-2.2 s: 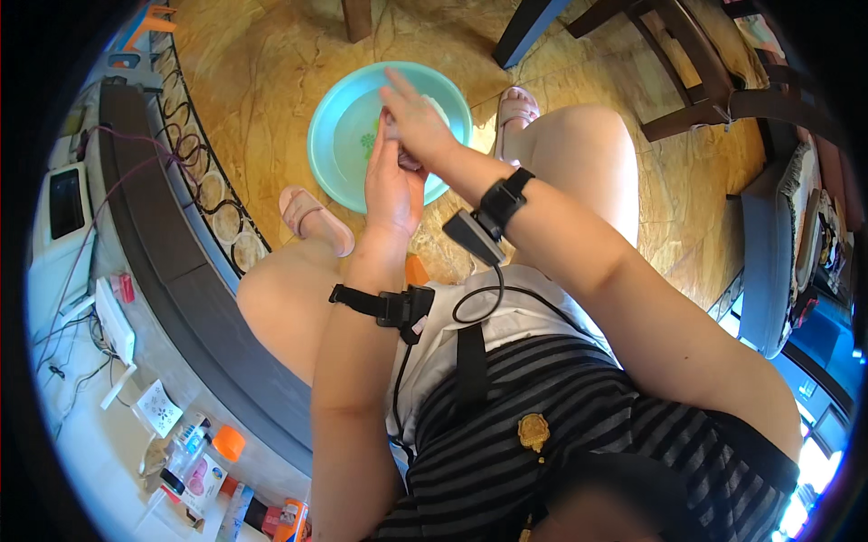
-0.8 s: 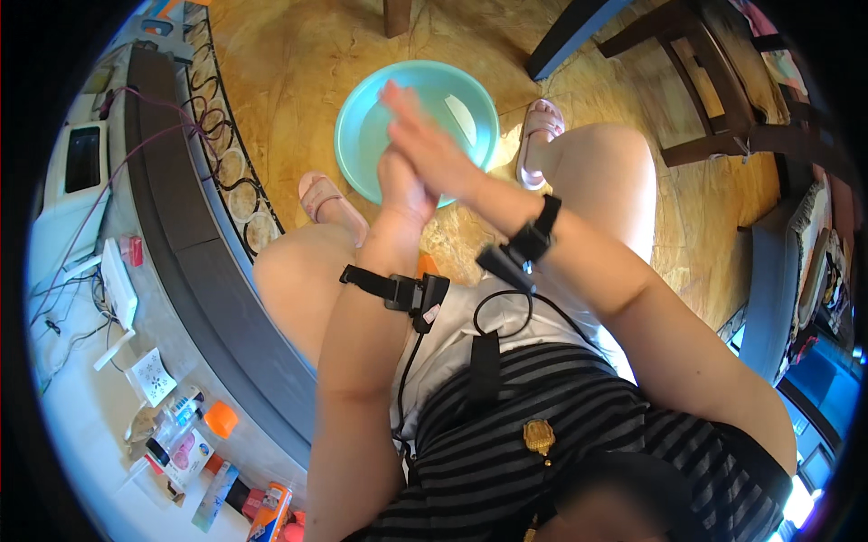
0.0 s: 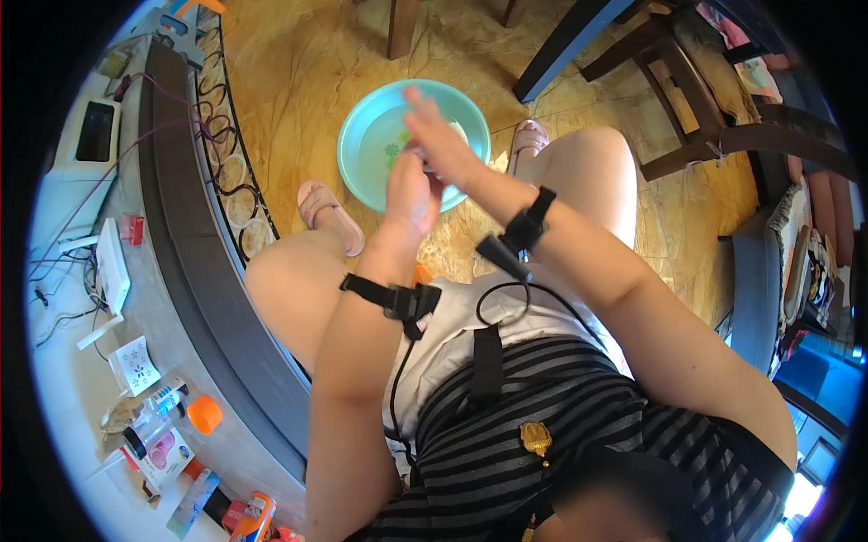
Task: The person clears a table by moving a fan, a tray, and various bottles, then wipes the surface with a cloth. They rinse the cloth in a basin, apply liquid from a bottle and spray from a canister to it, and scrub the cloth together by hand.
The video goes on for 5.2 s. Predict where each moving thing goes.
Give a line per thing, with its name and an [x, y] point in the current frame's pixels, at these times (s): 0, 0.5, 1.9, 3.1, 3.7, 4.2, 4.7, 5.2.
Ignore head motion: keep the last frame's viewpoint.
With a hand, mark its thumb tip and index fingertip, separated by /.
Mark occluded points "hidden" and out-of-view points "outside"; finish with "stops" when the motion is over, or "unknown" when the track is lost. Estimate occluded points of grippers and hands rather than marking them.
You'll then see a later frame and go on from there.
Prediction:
small grey cloth: [423, 159] [418, 157] hidden [442, 126] [414, 136] [415, 120] [415, 104] [395, 101]
left hand: [410, 135]/[419, 121] [380, 134]/[414, 113] [431, 103]/[441, 96] [424, 103]/[441, 90] [409, 109]/[402, 101] [387, 92]/[406, 86] [400, 81]/[420, 71] [389, 75]/[409, 69]
right hand: [407, 131]/[408, 103] [402, 124]/[398, 96] [439, 95]/[439, 77] [451, 94]/[449, 71] [421, 153]/[417, 129] [395, 114]/[390, 89] [409, 71]/[414, 54] [400, 97]/[397, 72]

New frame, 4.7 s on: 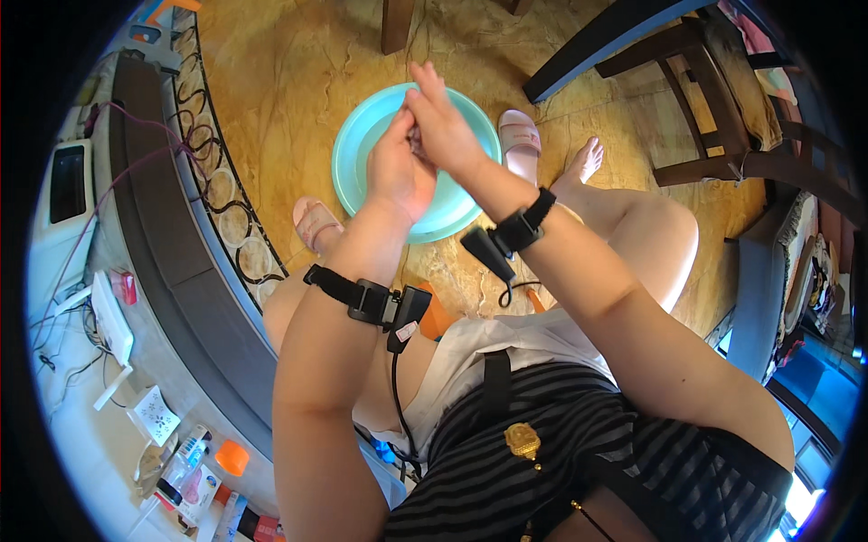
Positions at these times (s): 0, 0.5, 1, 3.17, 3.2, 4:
small grey cloth: [415, 138] [391, 136] [422, 105] [421, 124] [422, 123] [421, 103]
left hand: [395, 111]/[419, 94] [380, 103]/[404, 89] [422, 96]/[418, 90] [339, 93]/[373, 89] [340, 93]/[373, 89] [365, 94]/[375, 90]
right hand: [405, 100]/[409, 71] [397, 136]/[390, 98] [463, 77]/[428, 78] [409, 88]/[408, 117] [409, 88]/[405, 116] [413, 100]/[413, 111]

